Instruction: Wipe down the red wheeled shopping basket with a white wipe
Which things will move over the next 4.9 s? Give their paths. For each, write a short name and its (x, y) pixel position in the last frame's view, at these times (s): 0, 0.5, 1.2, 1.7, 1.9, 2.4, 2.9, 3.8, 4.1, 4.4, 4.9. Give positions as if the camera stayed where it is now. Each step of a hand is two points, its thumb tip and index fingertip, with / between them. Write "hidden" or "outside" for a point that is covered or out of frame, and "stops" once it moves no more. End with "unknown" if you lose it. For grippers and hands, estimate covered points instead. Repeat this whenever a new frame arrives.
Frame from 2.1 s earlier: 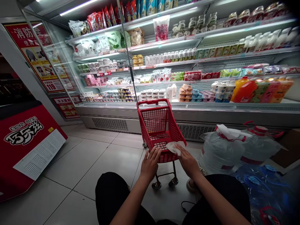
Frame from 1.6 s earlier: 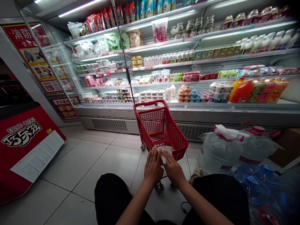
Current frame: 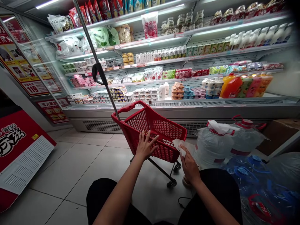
red wheeled shopping basket: (150, 132) (147, 135) (146, 136) (146, 136) (146, 136) (146, 136) (149, 136) (148, 136) (146, 136) (145, 134) (138, 134)
white wipe: (180, 146) (164, 141) (165, 140) (181, 139) (169, 137) (166, 138) (148, 136) (156, 138) (179, 139) (180, 141) (169, 148)
left hand: (158, 146)/(159, 135) (157, 149)/(158, 136) (159, 153)/(160, 138) (142, 147)/(144, 135) (144, 147)/(145, 135) (141, 148)/(142, 135) (142, 146)/(144, 132) (142, 149)/(146, 136) (139, 148)/(144, 135) (139, 146)/(141, 133) (156, 158)/(161, 143)
right hand: (181, 155)/(181, 145) (163, 150)/(159, 139) (162, 147)/(159, 138) (179, 146)/(178, 137) (166, 144)/(163, 137) (165, 146)/(162, 138) (144, 144)/(142, 135) (154, 145)/(150, 137) (178, 146)/(175, 138) (179, 149)/(176, 140) (172, 154)/(165, 144)

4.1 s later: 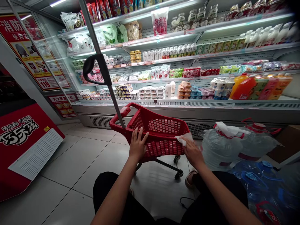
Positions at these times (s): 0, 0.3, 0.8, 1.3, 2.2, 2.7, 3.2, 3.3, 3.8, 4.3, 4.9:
red wheeled shopping basket: (151, 133) (150, 131) (143, 131) (140, 132) (149, 131) (152, 132) (152, 131) (152, 131) (153, 132) (152, 132) (150, 132)
white wipe: (184, 139) (185, 141) (174, 146) (170, 149) (180, 145) (174, 152) (174, 154) (173, 153) (175, 149) (176, 147) (178, 143)
left hand: (144, 145)/(149, 133) (144, 143)/(146, 130) (161, 156)/(166, 142) (156, 157)/(163, 143) (158, 156)/(167, 146) (155, 156)/(165, 146) (154, 156)/(163, 146) (153, 156)/(162, 146) (153, 157)/(161, 146) (152, 153)/(156, 147) (159, 156)/(161, 147)
right hand: (183, 146)/(180, 137) (184, 148)/(181, 139) (176, 152)/(170, 143) (172, 154)/(167, 146) (182, 154)/(178, 143) (173, 162)/(167, 151) (175, 165)/(166, 155) (174, 165)/(166, 154) (177, 157)/(172, 148) (178, 155)/(172, 145) (179, 152)/(173, 143)

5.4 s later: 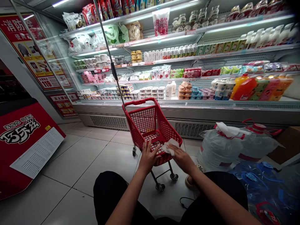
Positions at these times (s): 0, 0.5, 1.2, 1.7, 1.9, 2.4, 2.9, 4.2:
red wheeled shopping basket: (151, 131) (151, 131) (149, 132) (148, 132) (147, 132) (146, 133) (148, 132) (161, 132)
white wipe: (170, 146) (174, 146) (164, 142) (162, 136) (162, 138) (157, 150) (164, 138) (172, 137)
left hand: (158, 156)/(160, 145) (152, 154)/(153, 143) (152, 160)/(151, 147) (158, 163)/(153, 149) (156, 163)/(152, 148) (153, 163)/(149, 149) (157, 163)/(154, 149) (156, 161)/(155, 146)
right hand: (173, 155)/(166, 146) (175, 156)/(170, 146) (166, 151)/(160, 143) (162, 144)/(156, 138) (162, 146)/(156, 139) (160, 158)/(152, 153) (164, 146)/(159, 140) (174, 145)/(168, 139)

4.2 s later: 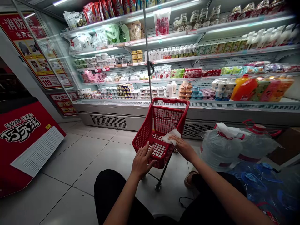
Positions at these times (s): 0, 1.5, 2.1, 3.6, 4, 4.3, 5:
white wipe: (172, 136) (169, 135) (165, 138) (156, 147) (167, 138) (152, 149) (149, 153)
left hand: (155, 160)/(154, 146) (146, 154)/(146, 143) (149, 156)/(146, 143) (151, 158)/(148, 143) (152, 157)/(148, 143) (150, 159)/(146, 143) (145, 158)/(138, 143)
right hand: (173, 145)/(167, 138) (172, 144)/(166, 136) (171, 147)/(161, 140) (157, 160)/(149, 151) (166, 147)/(160, 140) (154, 161)/(145, 154) (152, 164)/(143, 158)

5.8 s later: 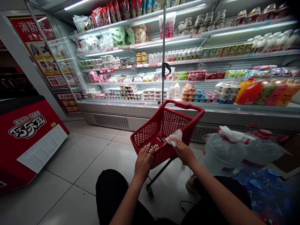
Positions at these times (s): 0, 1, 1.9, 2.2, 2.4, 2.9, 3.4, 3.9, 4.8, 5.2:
red wheeled shopping basket: (167, 134) (166, 132) (163, 135) (161, 136) (160, 137) (161, 135) (163, 134) stops
white wipe: (174, 137) (163, 142) (181, 130) (177, 135) (184, 130) (170, 139) (166, 141) (178, 132) (159, 145) (167, 139)
left hand: (150, 156)/(155, 146) (153, 158)/(157, 146) (155, 159)/(161, 146) (154, 160)/(159, 148) (151, 161)/(156, 149) (155, 159)/(160, 146) (158, 156)/(162, 143) (150, 158)/(154, 146) (152, 158)/(153, 145) (154, 158)/(154, 144)
right hand: (173, 146)/(168, 139) (165, 154)/(158, 145) (181, 140)/(176, 133) (178, 146)/(173, 137) (184, 141)/(179, 133) (173, 150)/(166, 142) (168, 151)/(161, 143) (175, 141)/(171, 133) (160, 156)/(153, 147) (165, 149)/(160, 140)

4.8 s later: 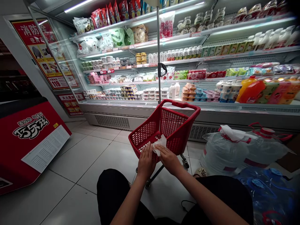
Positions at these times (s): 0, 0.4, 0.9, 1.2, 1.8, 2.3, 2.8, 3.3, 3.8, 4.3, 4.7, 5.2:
red wheeled shopping basket: (164, 132) (165, 133) (165, 132) (166, 132) (166, 132) (168, 133) (165, 130) (162, 130) (159, 129) stops
white wipe: (159, 144) (167, 139) (169, 137) (167, 141) (174, 147) (181, 147) (183, 146) (173, 148) (170, 148) (185, 146) (172, 149) (178, 148)
left hand: (152, 158)/(153, 144) (154, 158)/(154, 144) (149, 155)/(152, 146) (156, 154)/(158, 145) (155, 152)/(159, 144) (162, 157)/(166, 148) (160, 157)/(165, 148) (162, 159)/(165, 148) (164, 160)/(165, 148) (160, 161)/(165, 150) (159, 163)/(165, 149) (163, 162)/(168, 149)
right hand: (160, 156)/(153, 147) (165, 149)/(160, 140) (170, 147)/(164, 139) (165, 152)/(160, 143) (173, 159)/(168, 149) (181, 158)/(176, 149) (181, 157)/(178, 146) (175, 160)/(169, 149) (170, 160)/(165, 149) (183, 156)/(181, 145) (174, 162)/(167, 152) (175, 160)/(171, 149)

